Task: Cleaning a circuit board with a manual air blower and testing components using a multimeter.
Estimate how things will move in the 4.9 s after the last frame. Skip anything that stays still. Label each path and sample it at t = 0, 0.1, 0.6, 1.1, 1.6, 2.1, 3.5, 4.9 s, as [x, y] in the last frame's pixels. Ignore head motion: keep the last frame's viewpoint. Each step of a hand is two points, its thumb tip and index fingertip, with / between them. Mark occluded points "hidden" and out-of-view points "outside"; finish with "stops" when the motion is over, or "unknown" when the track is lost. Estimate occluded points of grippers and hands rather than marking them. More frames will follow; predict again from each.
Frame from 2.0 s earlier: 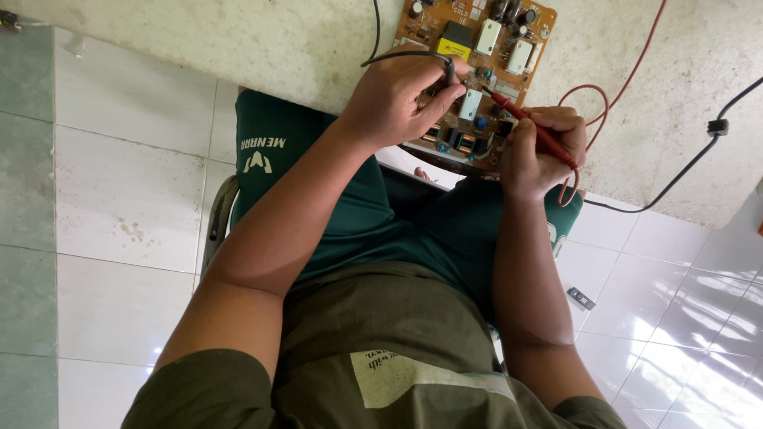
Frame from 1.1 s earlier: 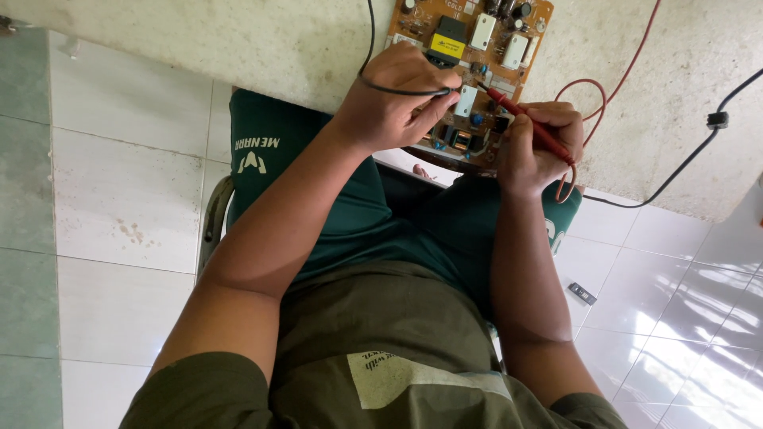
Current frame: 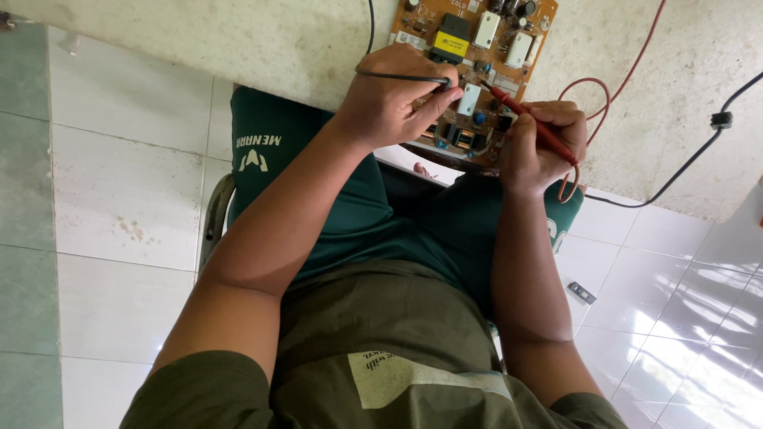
red multimeter probe: [533, 124] [533, 124] [537, 128] [548, 160] [549, 159] [551, 158] [550, 156] [559, 150]
right hand: [527, 116]/[535, 121] [528, 116]/[534, 120] [530, 122]/[538, 131] [546, 147]/[553, 162] [547, 146]/[556, 159] [548, 146]/[557, 156] [547, 145]/[557, 154] [555, 141]/[562, 150]

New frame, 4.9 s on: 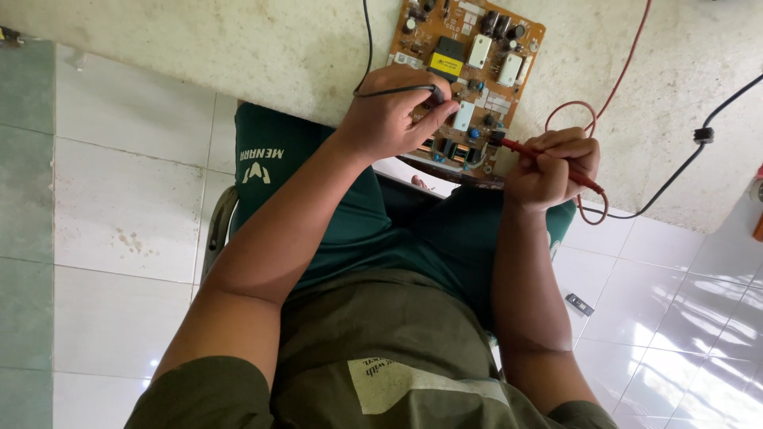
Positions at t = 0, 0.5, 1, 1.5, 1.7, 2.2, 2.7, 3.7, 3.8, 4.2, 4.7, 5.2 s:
red multimeter probe: [551, 163] [587, 122] [581, 122] [580, 120] [580, 118] [581, 117] [582, 118] [590, 99] stops
left hand: [457, 105]/[445, 103] [456, 102]/[445, 105] [454, 100]/[450, 106] [455, 99]/[451, 105] [454, 100]/[452, 105] [455, 99]/[450, 104] [455, 99]/[450, 104] [455, 101]/[452, 104] [454, 101]/[452, 104] [455, 101]/[452, 104] [451, 101]/[452, 93] [447, 102]/[441, 82]
right hand: [547, 154]/[554, 163] [569, 114]/[583, 119] [562, 111]/[575, 119] [560, 110]/[568, 118] [562, 108]/[569, 116] [562, 109]/[571, 112] [561, 109]/[576, 115] [568, 95]/[594, 97] stops

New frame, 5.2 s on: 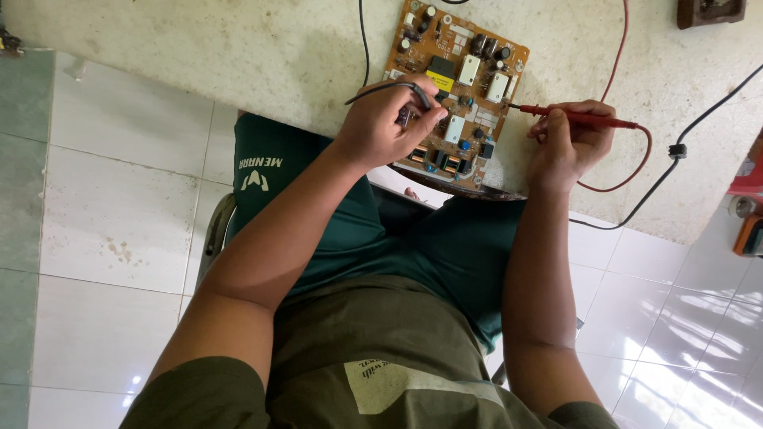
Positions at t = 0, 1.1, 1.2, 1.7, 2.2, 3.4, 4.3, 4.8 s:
black multimeter probe: [422, 98] [352, 117] [352, 117] [355, 117] stops
left hand: [439, 116]/[434, 96] [368, 117]/[362, 117] [371, 118]/[364, 116] [376, 119]/[369, 113] [376, 120]/[369, 115] [378, 121]/[370, 117] stops

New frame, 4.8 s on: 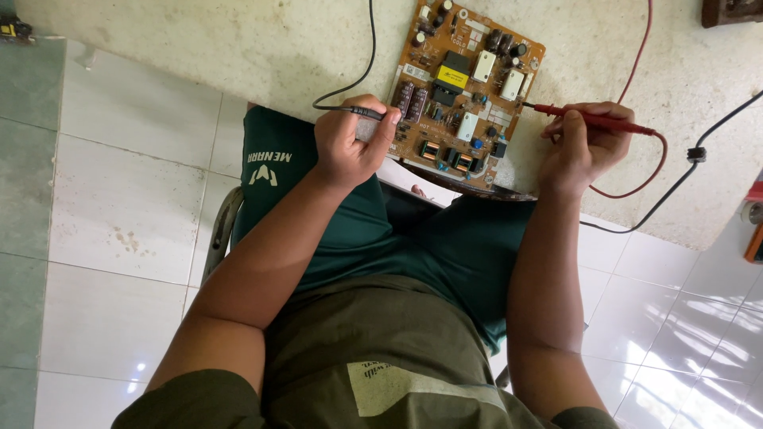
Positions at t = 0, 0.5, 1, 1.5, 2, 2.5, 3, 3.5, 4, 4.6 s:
red multimeter probe: [589, 118] [588, 117] [588, 118] [563, 163] [557, 183] [550, 191] [544, 203] [535, 201] [526, 192] [548, 172]
right hand: [573, 113]/[588, 114] [573, 112]/[589, 113] [573, 112]/[588, 113] [556, 147]/[571, 159] [546, 181]/[555, 169] [538, 187]/[542, 182] [524, 194]/[539, 199] [513, 193]/[525, 197] [503, 191]/[516, 190] [527, 166]/[544, 172]

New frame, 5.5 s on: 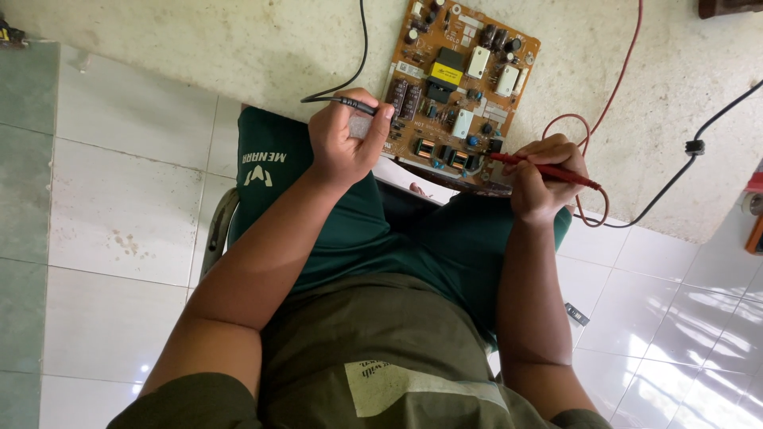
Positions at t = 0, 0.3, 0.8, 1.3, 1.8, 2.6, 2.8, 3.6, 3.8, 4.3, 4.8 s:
red multimeter probe: [541, 168] [541, 168] [542, 167] [542, 167] [541, 168] [541, 168] [540, 168] [541, 168] [540, 167] [541, 167] [530, 148]
black multimeter probe: [364, 107] [364, 108] [357, 100] [350, 54] [360, 60] stops
left hand: [388, 110]/[377, 109] [387, 110]/[376, 109] [383, 103]/[370, 101] [384, 52]/[367, 48] [393, 60]/[377, 57] stops
right hand: [520, 164]/[534, 169] [520, 163]/[534, 168] [521, 163]/[533, 168] [522, 164]/[532, 165] [522, 166]/[532, 165] [522, 165]/[532, 165] [522, 165]/[532, 165] [522, 165]/[532, 164] [523, 166]/[532, 165] [523, 164]/[534, 163] [523, 146]/[530, 147]

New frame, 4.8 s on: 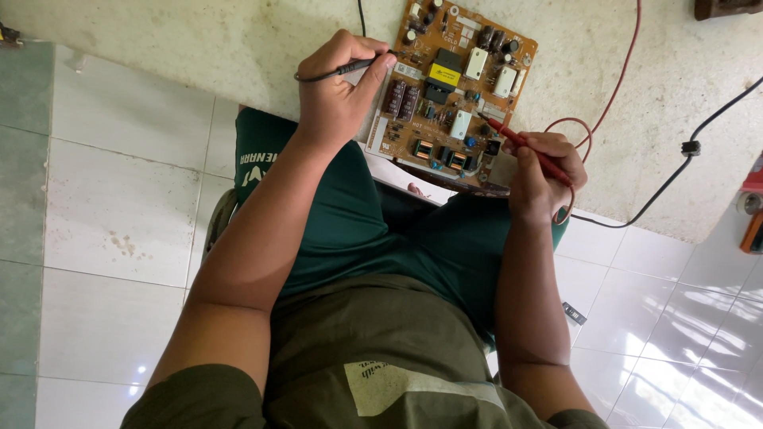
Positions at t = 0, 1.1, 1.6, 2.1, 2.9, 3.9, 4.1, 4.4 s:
black multimeter probe: [362, 63] [362, 64] [362, 63] [369, 70] [412, 128] [417, 135] [419, 108] [414, 91]
left hand: [393, 60]/[377, 61] [392, 60]/[377, 61] [393, 59]/[375, 59] [396, 64]/[381, 63] [428, 122]/[418, 126] [435, 121]/[429, 132] [438, 113]/[433, 108] [433, 101]/[431, 88]

